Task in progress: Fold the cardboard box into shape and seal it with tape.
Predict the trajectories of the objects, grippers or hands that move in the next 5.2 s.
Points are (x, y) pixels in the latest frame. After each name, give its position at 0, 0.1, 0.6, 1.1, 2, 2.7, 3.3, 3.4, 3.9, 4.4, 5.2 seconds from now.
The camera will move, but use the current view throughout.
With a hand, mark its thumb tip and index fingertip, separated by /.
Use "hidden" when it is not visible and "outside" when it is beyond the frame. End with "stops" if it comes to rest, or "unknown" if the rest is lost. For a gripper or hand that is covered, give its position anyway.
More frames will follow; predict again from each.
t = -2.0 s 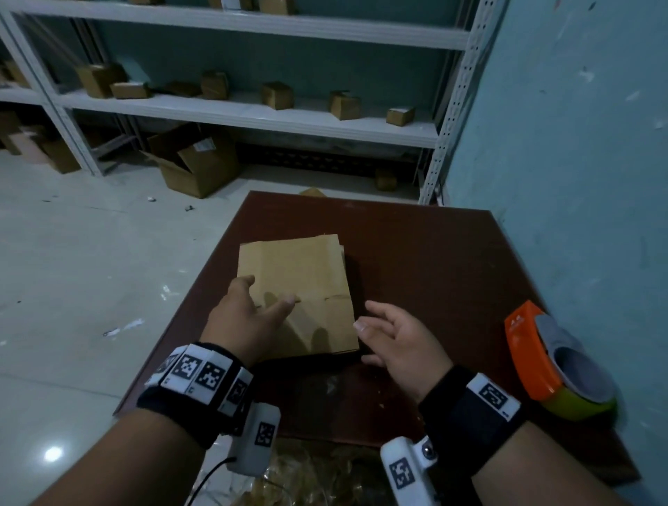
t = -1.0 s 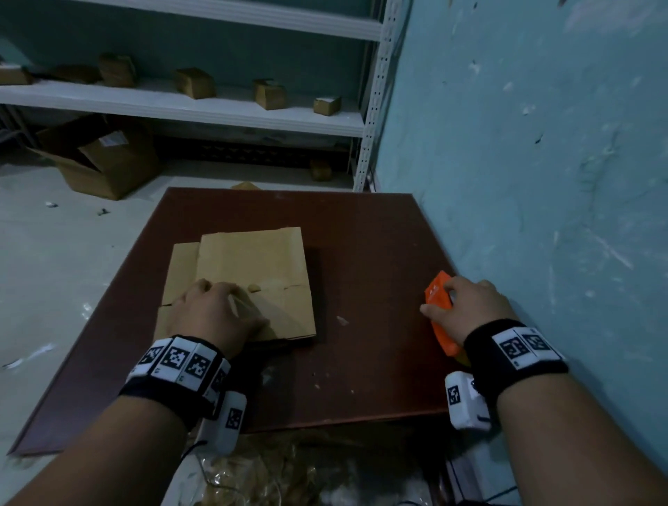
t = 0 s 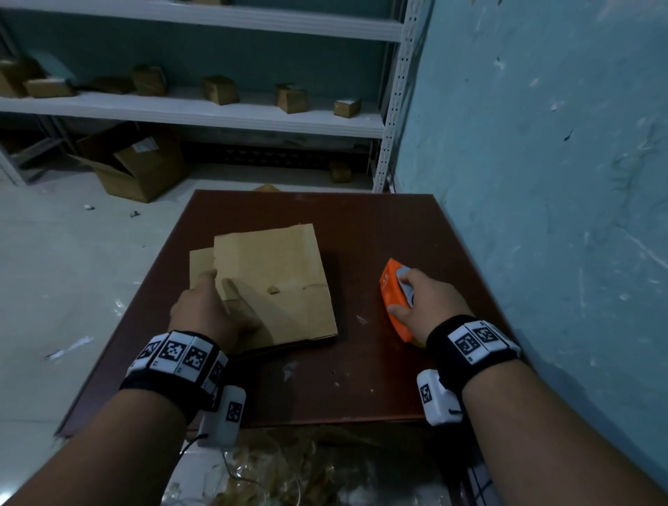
small brown cardboard box: (274, 286) (278, 288) (276, 268) (314, 254) (332, 300) (327, 316) (337, 318) (337, 321) (349, 329) (350, 335) (356, 336)
orange tape dispenser: (401, 299) (401, 299) (400, 300) (409, 304) (449, 319) (449, 319) (449, 319) (449, 319) (449, 319) (449, 319) (409, 294)
left hand: (256, 326)/(215, 275) (258, 329)/(212, 275) (280, 297)/(262, 284) (288, 290)/(268, 279) (263, 259)/(298, 257) (297, 304)/(298, 260) (315, 295)/(302, 254) (317, 291)/(300, 262) (327, 283)/(307, 291) (326, 290)/(321, 287) (327, 291)/(319, 287)
right hand: (390, 304)/(402, 274) (390, 306)/(400, 274) (385, 292)/(403, 271) (366, 274)/(370, 263) (421, 244)/(397, 224) (346, 277)/(355, 249) (362, 278)/(356, 257) (373, 268)/(354, 258) (381, 278)/(376, 255) (364, 294)/(368, 248) (402, 316)/(413, 273)

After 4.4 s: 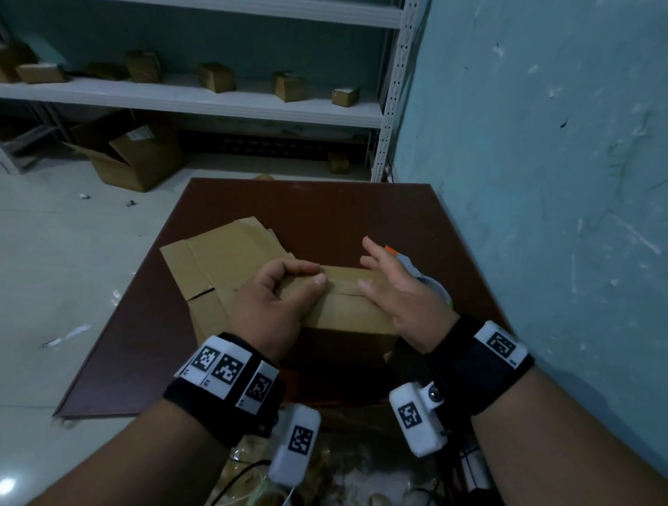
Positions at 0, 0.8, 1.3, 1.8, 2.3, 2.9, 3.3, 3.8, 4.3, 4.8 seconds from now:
small brown cardboard box: (342, 313) (349, 314) (345, 313) (322, 344) (297, 368) (297, 368) (297, 368) (338, 363) (333, 372) (361, 353)
orange tape dispenser: (426, 284) (402, 276) (439, 222) (297, 287) (296, 288) (285, 298) (284, 306) (297, 300) (315, 297) (328, 295)
left hand: (321, 274)/(316, 271) (322, 275)/(314, 271) (328, 277)/(322, 271) (326, 291)/(329, 289) (292, 245)/(304, 290) (264, 277)/(271, 302) (280, 299)/(282, 329) (331, 311)/(320, 342) (359, 334)/(351, 300) (393, 370)/(371, 291)
right hand: (359, 278)/(363, 234) (396, 302)/(408, 259) (451, 185)/(445, 204) (347, 241)/(349, 254) (347, 241)/(349, 258) (338, 243)/(344, 258) (342, 243)/(345, 257) (338, 245)/(347, 261) (344, 244)/(354, 260) (348, 245)/(358, 260)

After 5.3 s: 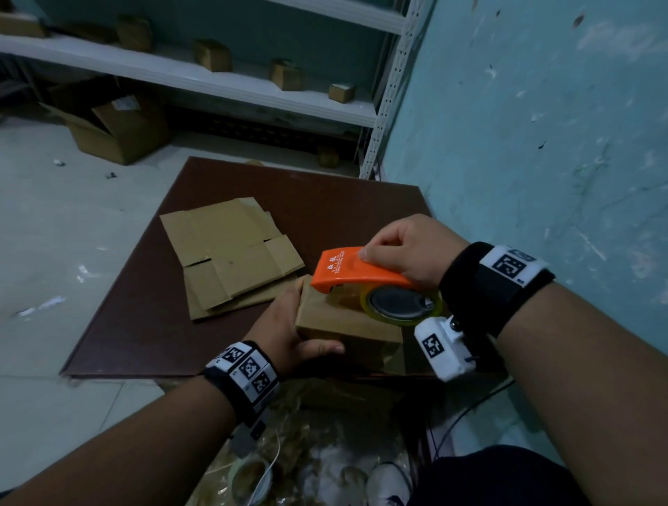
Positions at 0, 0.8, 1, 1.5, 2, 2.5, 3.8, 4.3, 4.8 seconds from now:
small brown cardboard box: (348, 327) (315, 334) (312, 335) (335, 332) (322, 315) (320, 317) (336, 309) (347, 303) (378, 311)
orange tape dispenser: (378, 283) (411, 300) (428, 306) (421, 306) (415, 306) (443, 303) (395, 298) (416, 307) (416, 307)
left hand: (344, 347)/(331, 281) (311, 347)/(297, 286) (309, 347)/(295, 285) (313, 351)/(266, 244) (364, 357)/(354, 277) (353, 344)/(353, 276) (356, 340)/(351, 270) (349, 326)/(351, 269) (357, 343)/(343, 256)
right hand: (356, 248)/(364, 259) (396, 273)/(400, 278) (411, 278)/(414, 282) (402, 281)/(403, 283) (398, 280)/(401, 284) (423, 279)/(425, 279) (400, 279)/(398, 289) (367, 280)/(349, 293) (378, 274)/(372, 274)

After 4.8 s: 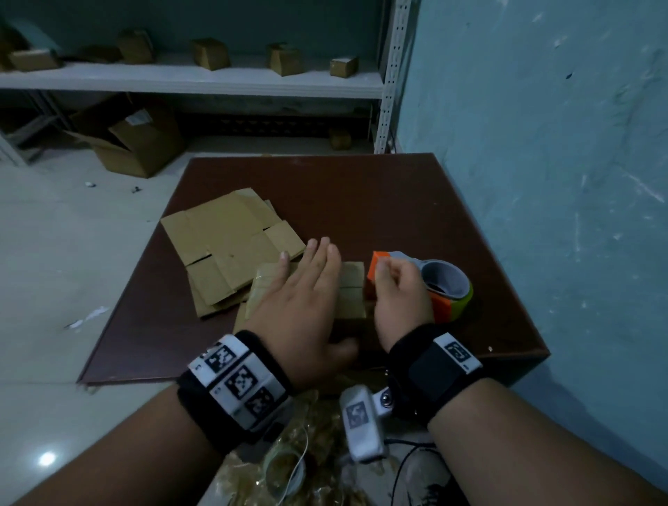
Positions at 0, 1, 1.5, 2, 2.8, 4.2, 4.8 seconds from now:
small brown cardboard box: (308, 300) (317, 308) (317, 313) (309, 312) (318, 311) (317, 250) (339, 277)
orange tape dispenser: (430, 285) (430, 285) (430, 285) (430, 285) (430, 285) (430, 285) (416, 282)
left hand: (358, 332)/(335, 238) (321, 277)/(281, 254) (266, 261)/(272, 254) (320, 279)/(278, 269) (277, 252)/(286, 264) (340, 285)/(302, 215) (336, 319)/(339, 238)
right hand: (380, 253)/(375, 255) (334, 276)/(358, 246) (354, 284)/(346, 246) (315, 301)/(338, 248) (372, 256)/(374, 234) (377, 256)/(361, 276) (397, 277)/(418, 253)

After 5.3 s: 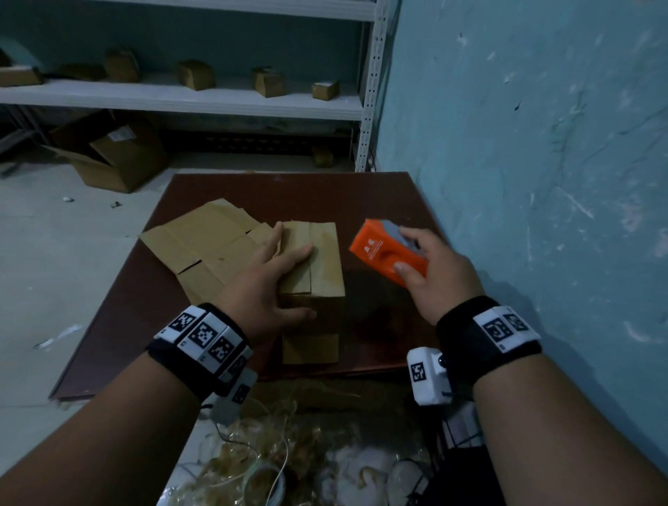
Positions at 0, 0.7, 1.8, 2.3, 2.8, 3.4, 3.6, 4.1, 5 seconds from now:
small brown cardboard box: (311, 278) (293, 288) (293, 288) (293, 288) (293, 288) (301, 256) (305, 257) (309, 256) (312, 267)
orange tape dispenser: (390, 252) (357, 259) (358, 278) (391, 288) (383, 291) (376, 279) (377, 279) (391, 280) (369, 279)
left hand: (312, 317)/(315, 246) (300, 259)/(306, 251) (293, 264)/(293, 267) (268, 291)/(262, 286) (282, 294)/(266, 292) (306, 285)/(315, 267) (302, 294)/(320, 272) (307, 289)/(321, 274) (316, 295)/(323, 283)
right hand: (396, 264)/(403, 228) (372, 280)/(362, 230) (358, 282)/(363, 238) (390, 293)/(392, 254) (379, 298)/(385, 262) (373, 284)/(380, 253) (373, 285)/(381, 256) (382, 283)/(392, 256) (364, 290)/(377, 269)

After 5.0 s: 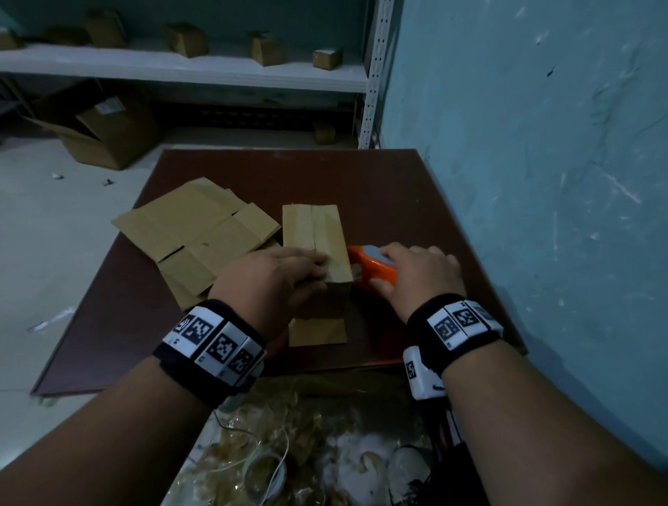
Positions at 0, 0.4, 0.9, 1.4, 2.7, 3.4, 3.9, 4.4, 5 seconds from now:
orange tape dispenser: (378, 268) (406, 277) (406, 277) (406, 277) (406, 277) (406, 277) (406, 277) (406, 277) (387, 275)
left hand: (319, 286)/(326, 272) (319, 291)/(311, 249) (291, 265)/(285, 273) (287, 286)/(294, 267) (282, 273)/(293, 252) (292, 279)/(300, 258) (287, 280)/(297, 253) (290, 266)/(283, 243) (357, 281)/(305, 248)
right hand: (371, 278)/(384, 256) (342, 255)/(353, 285) (354, 249)/(349, 279) (352, 247)/(343, 273) (344, 274)/(343, 277) (354, 251)/(335, 272) (323, 273)/(341, 277) (325, 281)/(337, 287) (378, 284)/(392, 249)

